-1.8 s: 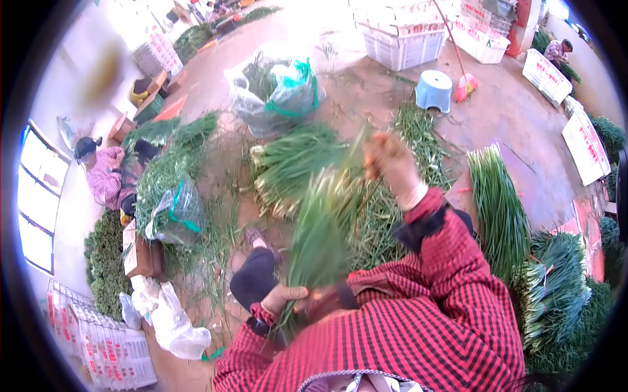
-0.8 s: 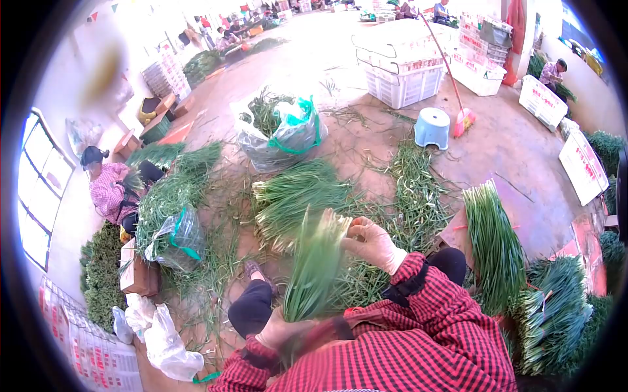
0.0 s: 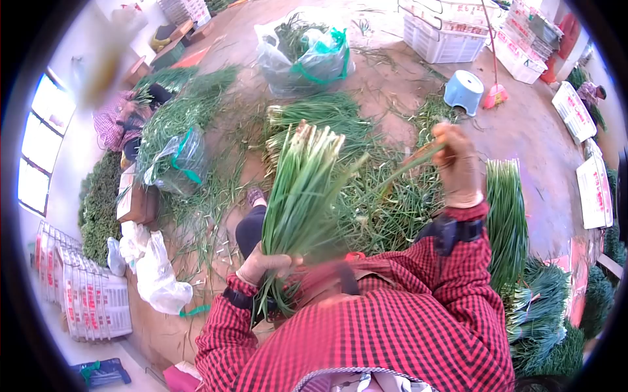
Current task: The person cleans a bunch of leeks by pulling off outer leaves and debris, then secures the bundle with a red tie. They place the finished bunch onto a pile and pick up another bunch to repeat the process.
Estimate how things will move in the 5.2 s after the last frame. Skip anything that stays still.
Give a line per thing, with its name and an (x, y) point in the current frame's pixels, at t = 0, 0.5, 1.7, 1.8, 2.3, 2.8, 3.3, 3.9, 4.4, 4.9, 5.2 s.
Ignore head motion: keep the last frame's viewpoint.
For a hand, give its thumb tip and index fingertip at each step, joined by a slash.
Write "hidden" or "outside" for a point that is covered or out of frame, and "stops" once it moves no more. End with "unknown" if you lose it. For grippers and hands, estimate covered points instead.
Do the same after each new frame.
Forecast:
bunch of green leeks: (297, 201) (309, 203) (317, 208) (306, 212) (311, 205) (306, 216) (317, 217) (312, 195) (323, 201) (309, 199) (316, 209)
left hand: (288, 263)/(297, 246) (300, 266)/(307, 248) (295, 277)/(303, 254) (291, 274)/(297, 253) (305, 258)/(306, 240) (292, 267)/(295, 251) (297, 271)/(302, 253) (289, 248)/(280, 219) (312, 262)/(325, 246) (310, 257)/(314, 252) (307, 266)/(314, 248)
right hand: (446, 135)/(440, 130) (350, 174)/(344, 162) (374, 176)/(370, 174) (394, 160)/(388, 157) (323, 188)/(335, 183) (401, 144)/(403, 138) (346, 194)/(347, 189) (352, 231)/(354, 194) (319, 221)/(313, 204) (342, 202)/(345, 162) (365, 181)/(361, 173)

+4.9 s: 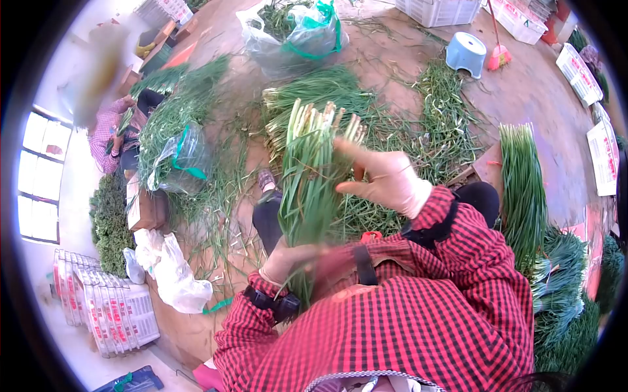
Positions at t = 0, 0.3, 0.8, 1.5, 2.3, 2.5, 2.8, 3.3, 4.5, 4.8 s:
bunch of green leeks: (312, 186) (321, 197) (317, 191) (309, 204) (317, 211) (321, 210) (327, 214) (323, 207) (327, 212) (331, 209)
left hand: (319, 250)/(324, 243) (317, 260)/(324, 239) (316, 254)/(322, 242) (300, 267)/(310, 251) (306, 272)/(315, 253) (311, 266)/(317, 249) (313, 266)/(318, 249) (313, 261)/(321, 247) (317, 271)/(319, 256) (322, 270)/(323, 251)
right hand: (348, 186)/(347, 141) (371, 160)/(366, 151) (350, 172)/(350, 168) (406, 135)/(404, 125) (430, 127)/(427, 120) (383, 151)/(382, 127) (370, 169)/(369, 166) (357, 175)/(353, 166) (358, 180)/(359, 174) (358, 197)/(359, 187)

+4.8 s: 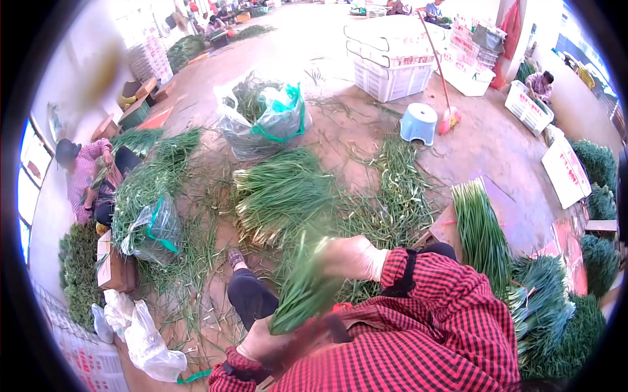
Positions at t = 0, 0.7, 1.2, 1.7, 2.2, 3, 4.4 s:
bunch of green leeks: (304, 284) (298, 283) (298, 289) (299, 291) (299, 291) (312, 214) (358, 230)
left hand: (303, 335)/(301, 320) (282, 330)/(282, 302) (280, 331)/(281, 315) (277, 339)/(282, 319) (277, 334)/(279, 321) (301, 270)/(280, 232) (291, 235)/(282, 212)
right hand: (327, 272)/(327, 264) (347, 241)/(340, 241) (343, 231)/(339, 226) (337, 255)/(328, 248) (403, 185)/(404, 176) (302, 250)/(292, 222) (369, 257)/(353, 247)

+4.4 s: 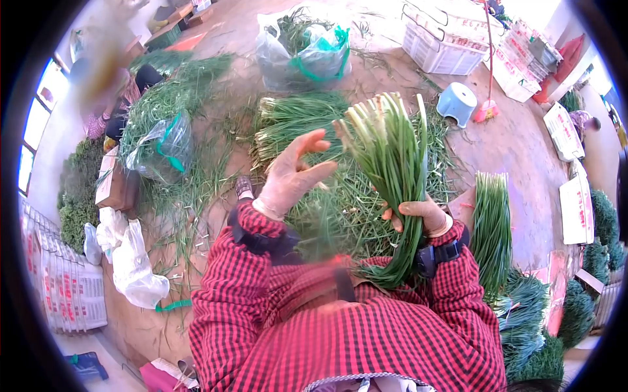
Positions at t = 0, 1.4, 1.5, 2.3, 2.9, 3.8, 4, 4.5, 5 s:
bunch of green leeks: (397, 176) (337, 205) (336, 208) (294, 152) (345, 159) (349, 208) (348, 214) (348, 220) (347, 224)
left hand: (328, 162)/(321, 137) (288, 144)/(318, 132) (307, 144)/(325, 141) (235, 123)/(240, 118) (360, 217)/(367, 206) (356, 281)/(378, 279) (355, 282)/(377, 281) (349, 286)/(371, 282) (354, 288)/(375, 283)
right hand: (402, 208)/(386, 194) (351, 229)/(361, 191) (350, 235)/(358, 194) (355, 195)/(348, 187) (401, 178)/(382, 182) (373, 217)/(370, 209) (367, 209)/(367, 204) (378, 186)/(377, 189) (373, 226)/(358, 202)

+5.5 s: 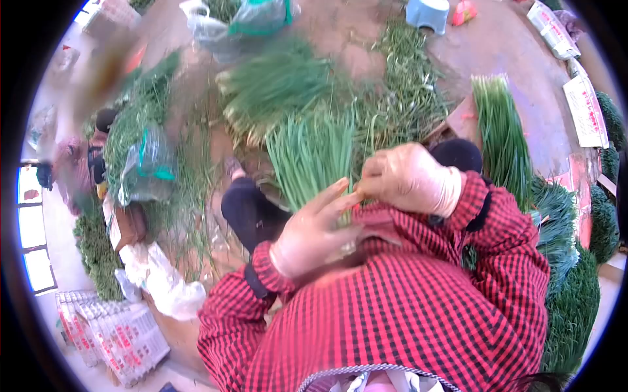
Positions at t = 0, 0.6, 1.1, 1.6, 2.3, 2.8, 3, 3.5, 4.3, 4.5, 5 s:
bunch of green leeks: (314, 171) (304, 187) (239, 116) (254, 114) (259, 122) (415, 75) (527, 79) (509, 126) (494, 122) (494, 125) (499, 132)
red tie: (468, 117) (468, 117) (468, 117) (468, 117) (468, 117) (468, 117) (468, 117) (468, 117) (468, 117) (468, 117) (515, 126)
left hand: (348, 244)/(364, 229) (244, 163)/(221, 119) (153, 174)/(154, 160) (156, 161)/(160, 147) (150, 156)/(153, 149) outside outside (488, 103)/(471, 97) (488, 119)/(482, 106) (483, 108)/(476, 106) (477, 119)/(477, 111)
right hand: (375, 197)/(369, 193) (388, 110)/(377, 81) (408, 120)/(407, 102) (364, 129)/(360, 125) (373, 158)/(380, 152) (360, 114)/outside (503, 92)/(518, 27) (494, 108)/(517, 99) (488, 103)/(503, 96) (496, 101)/(504, 100) (513, 128)/(515, 135)

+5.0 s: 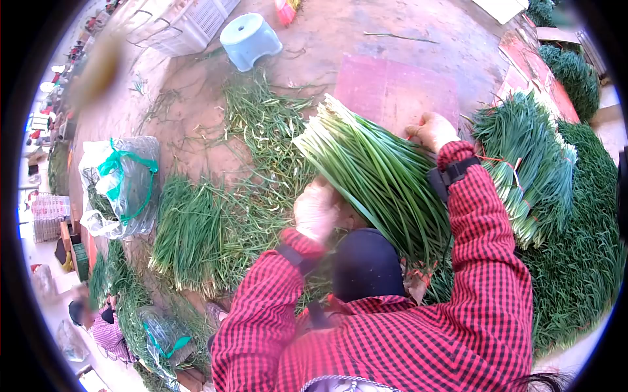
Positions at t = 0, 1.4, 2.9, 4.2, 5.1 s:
bunch of green leeks: (385, 181) (372, 175) (372, 200) (396, 179) (409, 171)
red tie: (409, 137) (337, 206) (349, 177) (361, 194) (366, 197)
left hand: (344, 196)/(341, 180) (334, 202)/(342, 201) (351, 174)/(350, 179) (355, 214)/(335, 162) (358, 207)/(351, 157)
right hand: (411, 129)/(420, 132) (376, 124)/(376, 123) (358, 174)/(350, 156) (361, 201)/(364, 198) (379, 166)/(382, 159)

